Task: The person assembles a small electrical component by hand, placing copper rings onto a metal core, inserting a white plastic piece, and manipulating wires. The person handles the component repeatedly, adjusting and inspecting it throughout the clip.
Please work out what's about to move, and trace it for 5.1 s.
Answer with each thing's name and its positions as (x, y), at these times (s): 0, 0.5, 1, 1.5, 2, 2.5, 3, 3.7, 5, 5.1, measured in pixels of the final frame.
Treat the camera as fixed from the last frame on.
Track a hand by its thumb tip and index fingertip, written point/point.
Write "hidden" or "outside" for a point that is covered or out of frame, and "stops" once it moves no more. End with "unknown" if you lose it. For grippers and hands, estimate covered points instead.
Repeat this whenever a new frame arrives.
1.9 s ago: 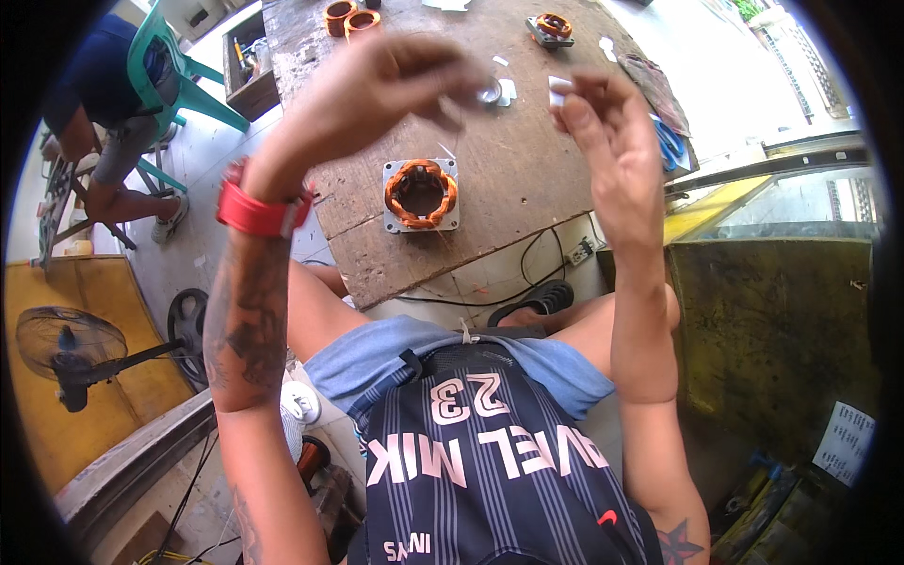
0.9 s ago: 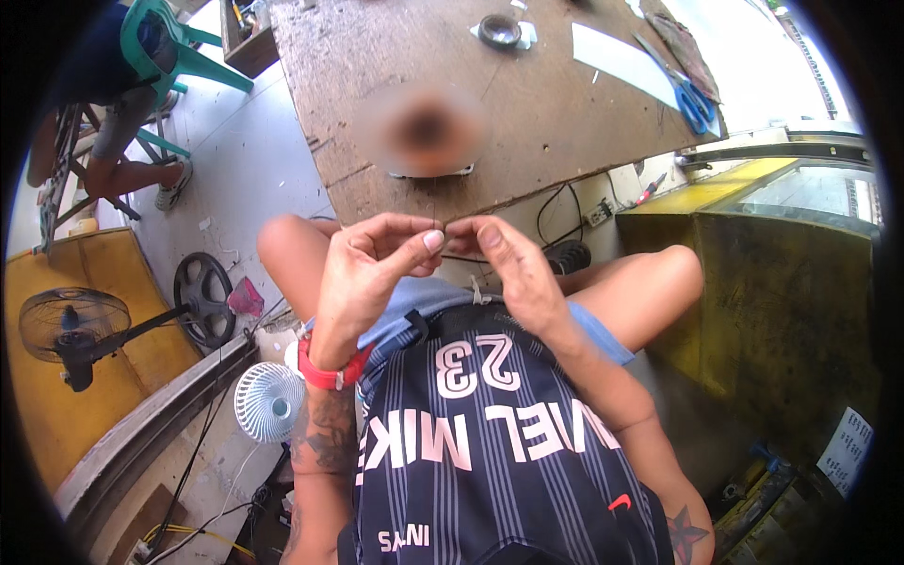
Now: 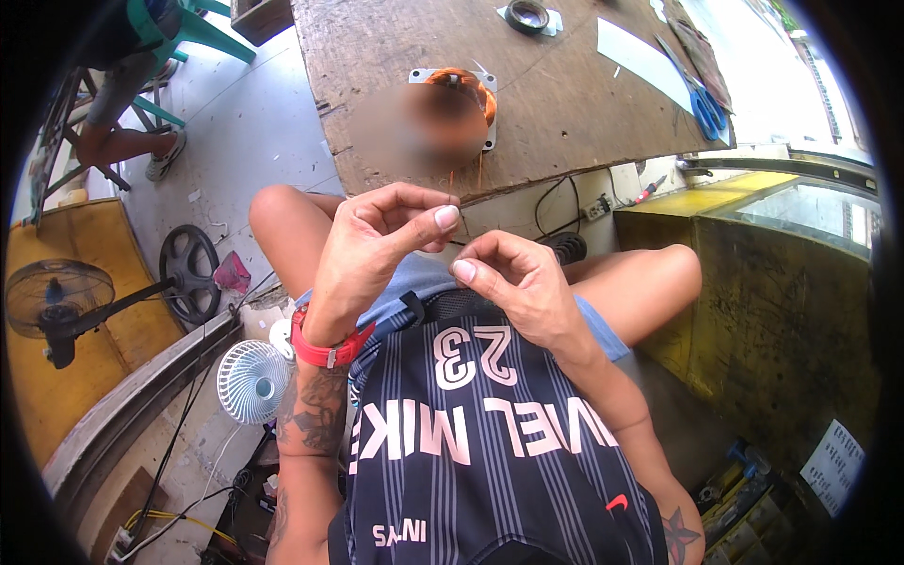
thin copper lead wires: (463, 230) (464, 239) (460, 169) (438, 166) (472, 174) (480, 169) (475, 190) (481, 194) (459, 192) (470, 186)
left hand: (446, 212)/(450, 205) (450, 193)/(452, 189) (455, 220)/(459, 176) (373, 166)/(395, 164) (329, 151)/(329, 120) (443, 158)/(454, 127) (456, 256)/(486, 233) (488, 246)/(476, 235) (448, 197)/(449, 180) (464, 183)/(460, 164)
right hand: (457, 269)/(456, 269) (469, 273)/(470, 275) (473, 199)/(459, 179) (494, 174)/(469, 171) (500, 182)/(473, 181) (514, 186)/(486, 184) (515, 200)/(457, 194) (512, 187)/(488, 183) (483, 225)/(477, 190) (493, 220)/(490, 188)

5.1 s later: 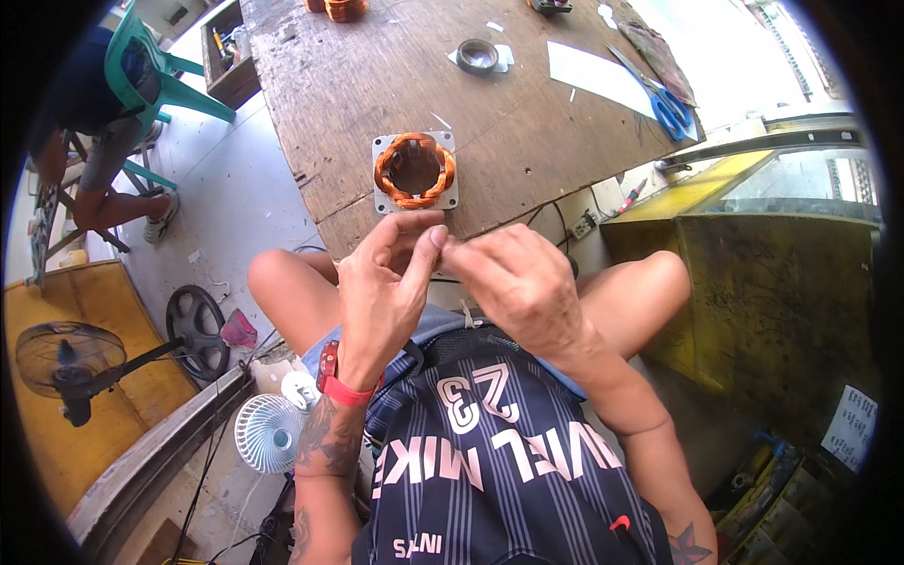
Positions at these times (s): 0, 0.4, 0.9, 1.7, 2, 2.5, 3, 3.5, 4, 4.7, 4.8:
thin copper lead wires: (444, 237) (454, 245) (441, 247) (441, 248) (433, 239) (449, 248) (463, 249) hidden hidden hidden hidden
left hand: (437, 236)/(432, 217) (430, 245)/(429, 229) (428, 246)/(425, 224) (426, 248)/(424, 230) (432, 276)/(436, 264) (426, 251)/(425, 234) (449, 250)/(446, 237) (426, 396)/(431, 352) (524, 27)/(499, 24) (495, 348)/(517, 329) (500, 359)/(528, 343)
right hand: (470, 266)/(461, 237) (466, 268)/(458, 253) (464, 271)/(455, 249) (453, 276)/(449, 260) (451, 274)/(447, 255) (453, 277)/(452, 262) (465, 290)/(462, 277) (525, 65)/(499, 58) (502, 58)/(481, 55) (515, 21)/(498, 27) (565, 93)/(555, 102)

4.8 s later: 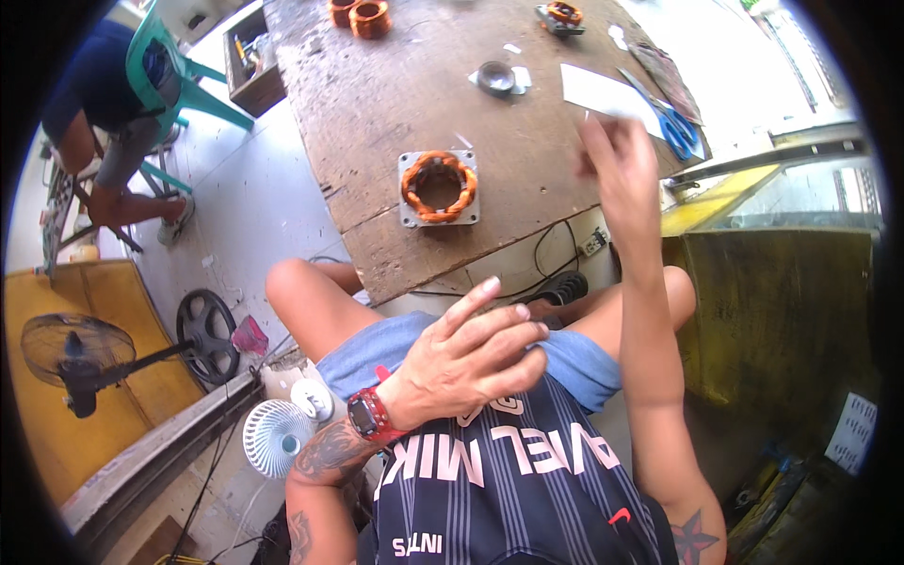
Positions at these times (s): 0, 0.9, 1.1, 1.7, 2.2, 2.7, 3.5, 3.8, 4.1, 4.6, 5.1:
thin copper lead wires: hidden (423, 271) (421, 271) (442, 280) (505, 225) (458, 237) (474, 262) (461, 254) (474, 250) stops
left hand: (514, 368)/(541, 353) (389, 265)/(381, 253) (390, 258)/(392, 250) (416, 276)/(412, 277) (375, 263)/(346, 260) (416, 254)/(414, 235) (481, 320)/(477, 306) (466, 305)/(464, 282) (460, 258)/(462, 241) (453, 256)/(453, 241) (460, 254)/(459, 240)
right hand: (579, 116)/(568, 124) (467, 268)/(441, 285) (446, 301)/(440, 286) (470, 296)/(476, 296) (579, 191)/(567, 190) (484, 250)/(473, 249) (494, 251)/(483, 248) (486, 284)/(479, 268) (493, 248)/(492, 232) (491, 282)/(477, 258) (483, 265)/(481, 255)

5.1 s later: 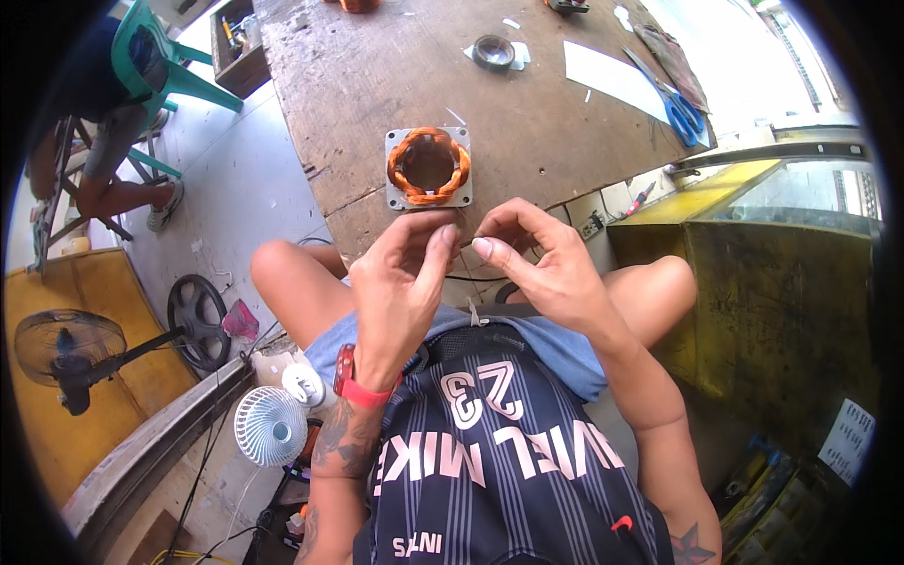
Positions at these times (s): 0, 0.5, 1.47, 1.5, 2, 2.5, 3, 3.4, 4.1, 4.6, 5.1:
thin copper lead wires: (465, 240) (454, 238) (459, 259) (464, 252) (447, 226) (448, 246) (450, 237) (458, 245) hidden hidden hidden
left hand: (452, 239)/(451, 223) (442, 261)/(438, 243) (459, 265)/(459, 245) (454, 259)/(453, 239) (443, 249)/(442, 226) (424, 270)/(422, 249) (437, 270)/(437, 258) (440, 265)/(438, 248) (429, 299)/(421, 282) (400, 156)/(384, 124) (493, 35)/(479, 45)
right hand: (476, 250)/(475, 239) (488, 249)/(485, 225) (482, 276)/(471, 261) (486, 272)/(475, 257) (490, 266)/(479, 241) (478, 262)/(472, 240) (472, 287)/(468, 272) (489, 252)/(488, 233) (524, 191)/(523, 164) (535, 31)/(520, 40) (608, 95)/(600, 102)

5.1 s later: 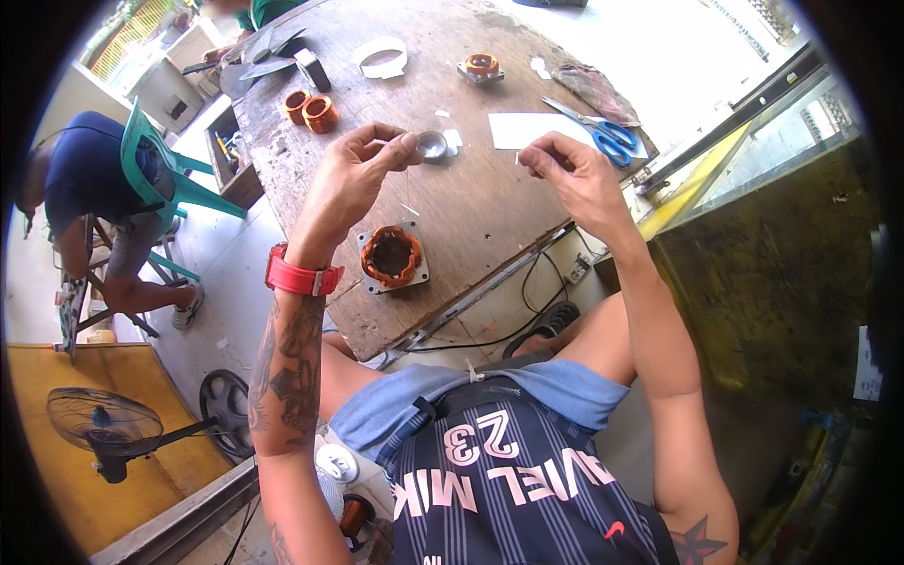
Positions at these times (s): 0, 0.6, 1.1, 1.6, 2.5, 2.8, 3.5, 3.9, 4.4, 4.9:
thin copper lead wires: hidden hidden (428, 306) (426, 278) (407, 311) (422, 288) (440, 269) (443, 312) (448, 314) (440, 305)
left hand: (415, 140)/(413, 147) (391, 84)/(376, 84) (431, 371)/(435, 360) (433, 402)/(433, 396) (419, 389)/(407, 390) (412, 363)/(401, 357) (362, 347)/(373, 323) (439, 294)/(428, 289) (440, 323)/(438, 308) (420, 335)/(426, 317)
right hand: (521, 155)/(521, 162) (555, 231)/(557, 230) (448, 380)/(450, 344) (462, 261)/(425, 285) (419, 328)/(408, 325) (439, 308)/(428, 311) (454, 299)/(441, 302) (447, 338)/(436, 334) (456, 337)/(446, 325) (453, 301)/(444, 301)

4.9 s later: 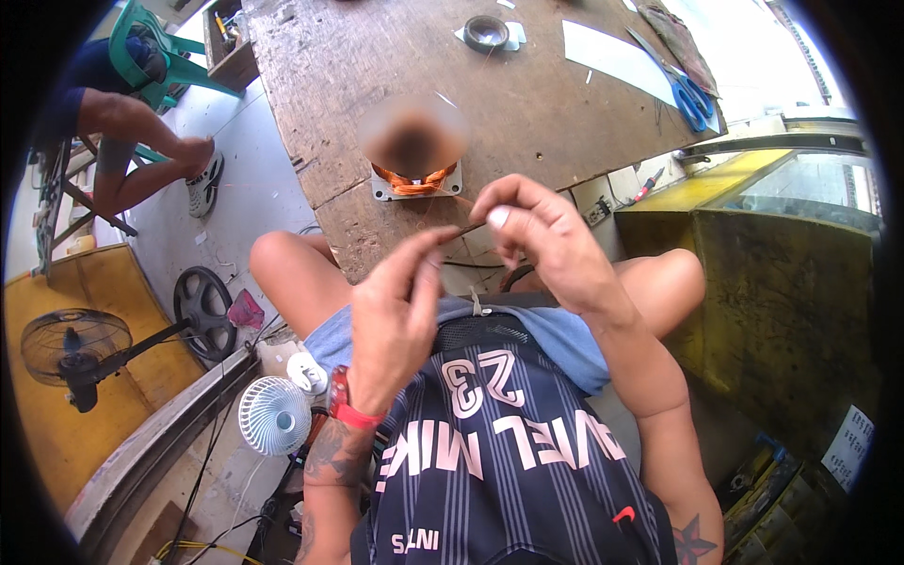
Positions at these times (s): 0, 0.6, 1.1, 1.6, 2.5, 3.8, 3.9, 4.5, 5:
thin copper lead wires: (465, 226) (462, 268) (449, 237) (429, 233) (416, 211) (416, 211) (416, 211) (457, 243) (429, 182)
small white insulating sleeve: (446, 100) (446, 100) (446, 100) (446, 100) (446, 100) (446, 100) (446, 100) (472, 281) hidden
left hand: (431, 259)/(441, 236) (465, 282)/(465, 268) (440, 245)/(440, 229) (429, 251)/(437, 237) (431, 282)/(435, 265) (427, 260)/(425, 247) (421, 266)/(402, 249) (454, 266)/(457, 252) (409, 307)/(400, 302)
right hand: (483, 225)/(470, 223) (469, 260)/(455, 229) (464, 265)/(458, 244) (456, 273)/(451, 252) (471, 242)/(465, 232) (507, 182)/(487, 152) (503, 123)/(475, 98) (495, 315)/(494, 305) (453, 178)/(403, 209)

